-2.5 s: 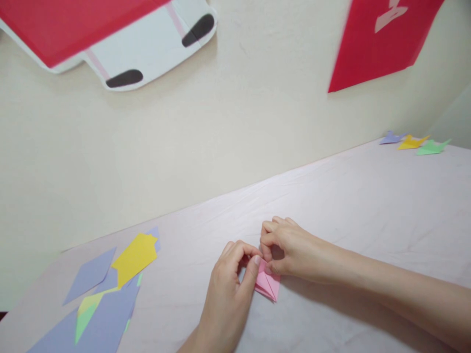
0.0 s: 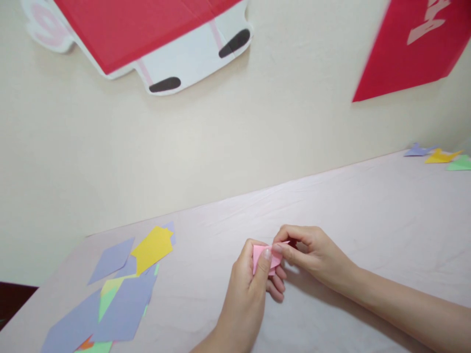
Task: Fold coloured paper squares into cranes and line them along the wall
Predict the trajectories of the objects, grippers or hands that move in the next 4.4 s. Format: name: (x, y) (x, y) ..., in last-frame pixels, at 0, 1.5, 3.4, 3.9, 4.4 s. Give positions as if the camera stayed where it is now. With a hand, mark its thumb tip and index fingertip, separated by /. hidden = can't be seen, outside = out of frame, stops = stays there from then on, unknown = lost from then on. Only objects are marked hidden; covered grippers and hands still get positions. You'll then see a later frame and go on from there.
pink folded origami paper: (266, 258) (273, 270) (268, 276) (267, 268) (274, 272)
left hand: (270, 244)/(278, 262) (269, 298)/(270, 262) (273, 329)/(265, 282) unknown
right hand: (271, 245)/(279, 258) (270, 247)/(278, 260) (275, 251)/(257, 233) (276, 251)/(260, 230) (290, 256)/(266, 259)

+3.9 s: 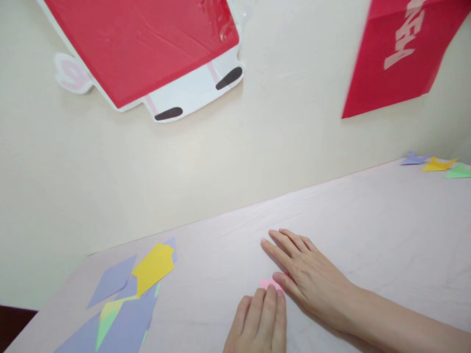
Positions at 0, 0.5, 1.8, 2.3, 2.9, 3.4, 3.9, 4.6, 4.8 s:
pink folded origami paper: (271, 285) (277, 290) (284, 314) (281, 308) (287, 311) (289, 313) (290, 312) (282, 313) (282, 313)
right hand: (279, 267)/(262, 244) (293, 272)/(268, 276) (295, 319)/(289, 317) (298, 305)/(297, 320) (289, 293)/(292, 306) (288, 295)/(293, 302) (293, 295)/(292, 304) (288, 305)/(286, 298) (286, 302)/(286, 297)

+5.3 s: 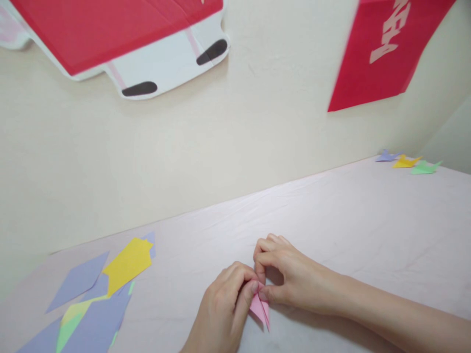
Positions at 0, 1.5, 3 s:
pink folded origami paper: (259, 304) (248, 270) (256, 273)
left hand: (254, 280)/(260, 298) (265, 274)/(268, 266) (267, 273)/(272, 276)
right hand: (256, 291)/(264, 288) (260, 268)/(265, 275) (254, 270)/(252, 275)

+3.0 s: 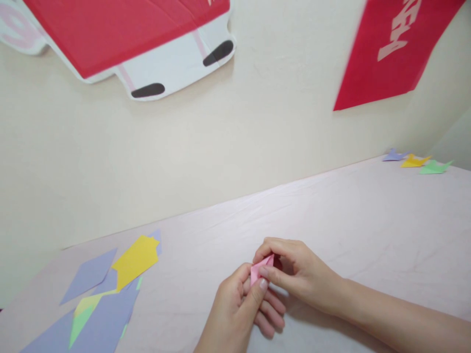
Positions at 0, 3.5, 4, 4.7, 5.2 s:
pink folded origami paper: (261, 271) (249, 297) (249, 298) (256, 291) (256, 292)
right hand: (259, 268)/(257, 273) (253, 288)/(249, 305) (255, 290)/(255, 309) (261, 273)/(254, 281) (265, 273)/(261, 287)

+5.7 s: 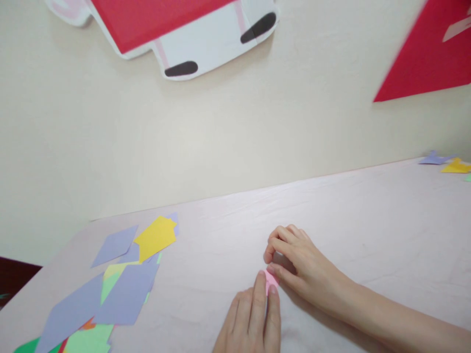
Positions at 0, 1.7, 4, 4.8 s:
right hand: (275, 264)/(269, 267) (274, 274)/(274, 282) (279, 268)/(266, 283) (283, 268)/(270, 286)

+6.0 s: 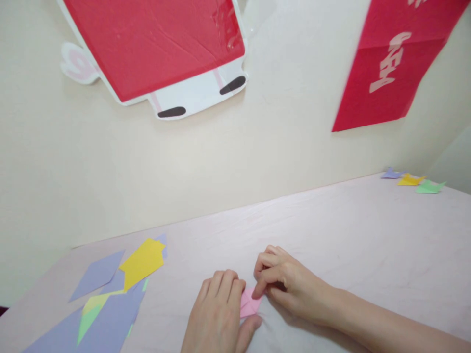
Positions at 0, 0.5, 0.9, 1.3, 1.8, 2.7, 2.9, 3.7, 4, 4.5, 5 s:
pink folded origami paper: (249, 303) (248, 303) (250, 298) (249, 293) (252, 296) (249, 299) (251, 284) (249, 288) (252, 295) (253, 297) (253, 299)
left hand: (249, 312)/(246, 296) (246, 306)/(248, 299) (244, 296)/(248, 304) (248, 299)/(245, 308) (243, 293)/(246, 302) (251, 295)/(249, 302) (243, 288)/(244, 299) (252, 285)/(253, 302) (253, 288)/(253, 303) (256, 290)/(256, 305) (252, 285)/(252, 301)
right hand: (266, 285)/(255, 305) (266, 296)/(257, 302) (263, 295)/(258, 297) (259, 287)/(261, 295) (257, 290)/(262, 297) (255, 290)/(258, 296) (250, 292)/(262, 286) (249, 289)/(252, 283) (250, 283)/(261, 294) stops

